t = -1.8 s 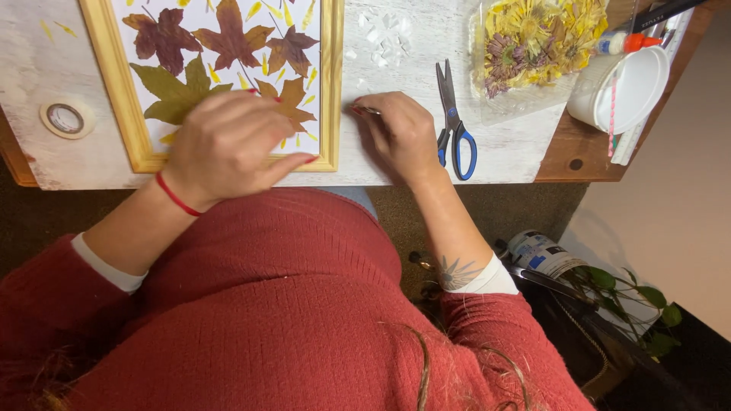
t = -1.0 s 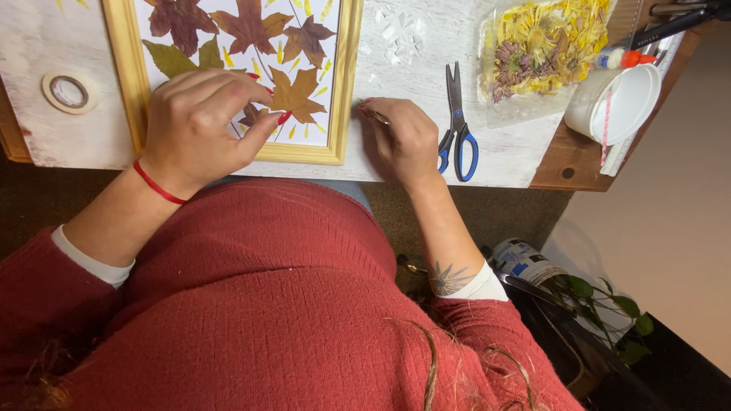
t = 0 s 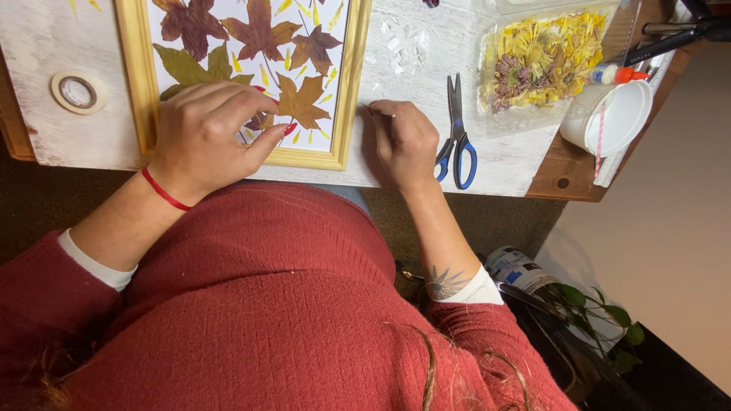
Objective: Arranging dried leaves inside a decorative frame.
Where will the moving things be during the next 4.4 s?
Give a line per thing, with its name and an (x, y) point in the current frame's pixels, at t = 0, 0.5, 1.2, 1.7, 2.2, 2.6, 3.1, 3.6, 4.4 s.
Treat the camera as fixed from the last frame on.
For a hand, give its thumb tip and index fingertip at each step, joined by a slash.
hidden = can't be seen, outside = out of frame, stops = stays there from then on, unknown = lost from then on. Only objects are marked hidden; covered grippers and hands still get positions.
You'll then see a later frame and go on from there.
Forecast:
metal tweezers: (382, 113) (410, 95) (365, 67) (315, 35) (267, 37) (258, 16) outside outside outside
small yellow petal: hidden (362, 103) (295, 56) (234, 53) (211, 78) (201, 50) (184, 19) (175, 24) (186, 25)
left hand: (281, 126)/(266, 113) (312, 107)/(315, 86) (274, 65)/(274, 22) (206, 61)/(211, 11) (186, 89)/(194, 45) (98, 73)/(93, 54) (163, 88)/(153, 50) (179, 87)/(173, 54) (187, 85)/(171, 50)
right hand: (378, 114)/(377, 107) (392, 100)/(394, 90) (343, 64)/(349, 50) (293, 41)/(301, 23) (243, 52)/(253, 39) (240, 23)/(247, 14) (218, 1)/(222, 4) outside (224, 4)/outside

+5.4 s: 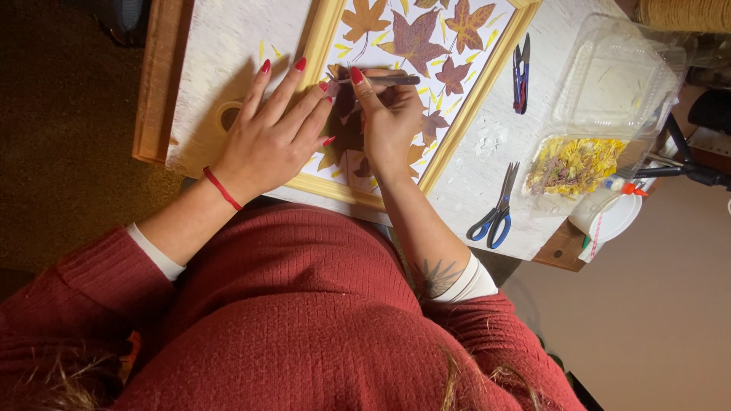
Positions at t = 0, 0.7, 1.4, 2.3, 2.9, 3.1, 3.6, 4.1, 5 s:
metal tweezers: (375, 80) (382, 77) (390, 117) (288, 102) (309, 105) (308, 104) (309, 105) (310, 106) hidden
left hand: (326, 138)/(322, 100) (327, 137)/(325, 98) (279, 148)/(276, 120) (241, 143)/(201, 78) (243, 138)/(206, 75) (242, 137)/(207, 74) (241, 138)/(205, 73) (242, 134)/(208, 72) (242, 131)/(231, 97)
right hand: (361, 77)/(363, 76) (365, 75)/(371, 71) (385, 112)/(366, 107) (288, 113)/(309, 118) (311, 114)/(321, 64) (306, 113)/(319, 65) (309, 110)/(316, 72) (314, 120)/(328, 93) (398, 138)/(391, 120)

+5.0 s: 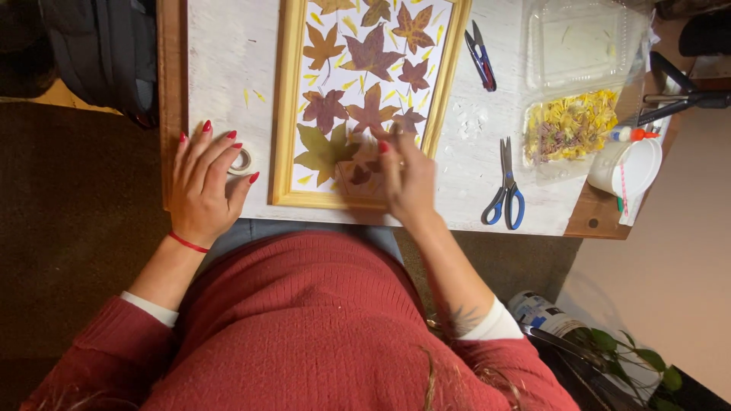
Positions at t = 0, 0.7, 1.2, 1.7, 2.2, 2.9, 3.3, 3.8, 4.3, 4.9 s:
metal tweezers: hidden (481, 160) (475, 133) (440, 82) (392, 34) (383, 44) (407, 55) (365, 97) (360, 106) (357, 108)
small yellow petal: (362, 82) (362, 82) (362, 82) (362, 82) (362, 82) (358, 89) (359, 85) (357, 89) (355, 96) (352, 99)
left hand: (252, 172)/(236, 146) (261, 164)/(246, 141) (270, 160)/(261, 137) (356, 174)/(353, 138) (368, 172)/(355, 109) (367, 173)/(354, 109) (344, 163)/(321, 111) (341, 165)/(322, 119) stops
right hand: (386, 145)/(377, 131) (475, 163)/(463, 184) (485, 114)/(472, 130) (446, 75)/(439, 76) (381, 51)/(395, 32) (373, 56)/(385, 42) (394, 61)/(406, 50) (374, 128)/(380, 130) (368, 133)/(377, 135) (366, 137)/(372, 134)

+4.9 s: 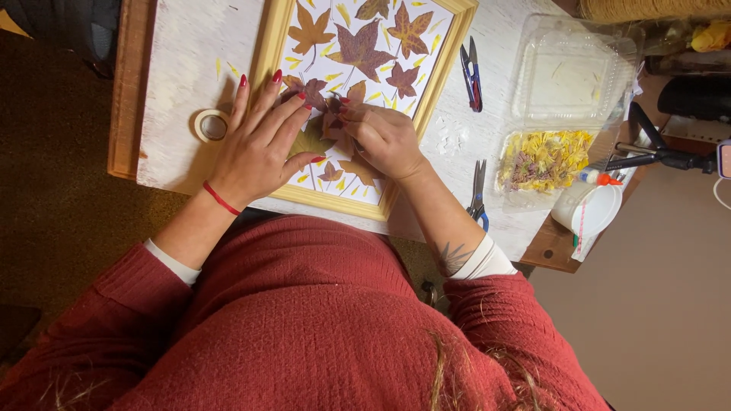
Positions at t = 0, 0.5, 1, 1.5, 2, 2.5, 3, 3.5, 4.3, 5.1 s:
metal tweezers: (340, 98) (337, 100) (338, 99) (365, 130) (383, 65) (374, 60) (390, 64) (343, 98) (360, 65) (340, 69)
left hand: (318, 158)/(304, 109) (326, 161)/(321, 109) (329, 164)/(325, 103) (329, 166)/(329, 103) (331, 166)/(328, 104) (329, 166)/(328, 106) (329, 171)/(323, 111) (319, 169)/(305, 113) (330, 167)/(332, 115) (332, 167)/(332, 112)
right hand: (346, 131)/(352, 128) (347, 132)/(350, 127) (351, 133)/(350, 125) (371, 144)/(378, 144) (362, 73)/(385, 51) (360, 67)/(379, 50) (375, 67)/(391, 63) (344, 119)/(346, 117) (360, 66)/(355, 59) (345, 76)/(341, 69)

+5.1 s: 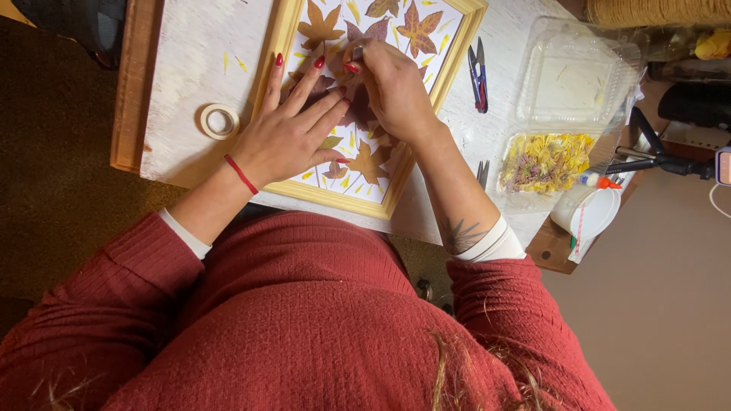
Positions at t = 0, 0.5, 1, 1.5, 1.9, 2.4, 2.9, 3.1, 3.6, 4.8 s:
metal tweezers: (355, 59) (358, 59) (384, 53) (455, 120) (432, 129) (380, 84) (379, 82) (378, 82) (399, 101) (476, 124)
left hand: (341, 160)/(343, 104) (340, 161)/(341, 103) (341, 158)/(341, 102) (343, 151)/(342, 93) (344, 149)/(340, 96) (344, 149)/(344, 91) (344, 149)/(344, 96) (340, 150)/(344, 97) (337, 149)/(338, 100) (357, 173)/(362, 126)
right hand: (359, 66)/(356, 60) (362, 67)/(359, 60) (380, 50)/(377, 50) (468, 117)/(460, 113) (420, 133)/(436, 121) (375, 94)/(384, 79) (371, 89)/(376, 80) (369, 87)/(376, 78) (393, 102)/(404, 95) (464, 127)/(485, 120)

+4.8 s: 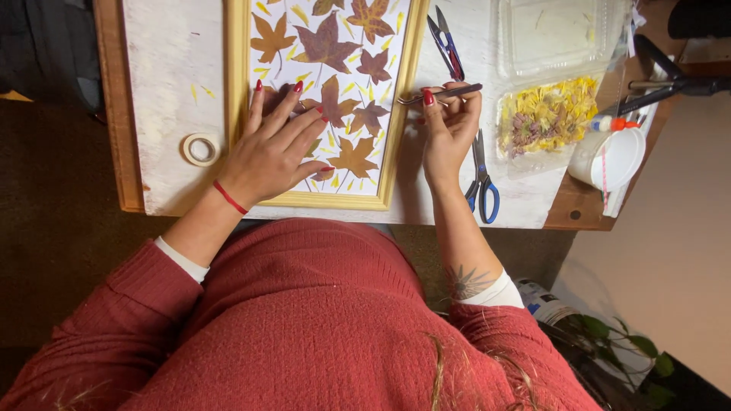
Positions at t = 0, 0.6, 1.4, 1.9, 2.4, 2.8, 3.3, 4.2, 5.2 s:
metal tweezers: (441, 94) (446, 106) (399, 70) (391, 69) (395, 72) (446, 127) (440, 135) (421, 151) (429, 182)
roll of white tape: (200, 148) (200, 148) (200, 148) (200, 148) (200, 148) (200, 148) (200, 148) (196, 142) (326, 222)
small yellow petal: (348, 88) (348, 88) (348, 88) (345, 86) (346, 89) (398, 144) (396, 150) hidden hidden
left hand: (328, 168)/(322, 121) (338, 157)/(334, 111) (350, 164)/(345, 107) (348, 164)/(343, 106) (338, 164)/(334, 115) (205, 168)/(187, 132) (213, 172)/(197, 139) (211, 162)/(199, 132) (324, 251)/(337, 225)
right hand: (431, 100)/(450, 87) (435, 109)/(452, 101) (390, 75)/(408, 61) (379, 75)/(396, 58) (387, 75)/(401, 63) (435, 132)/(452, 118) (429, 142)/(445, 126) (412, 157)/(419, 146) (439, 175)/(434, 174)

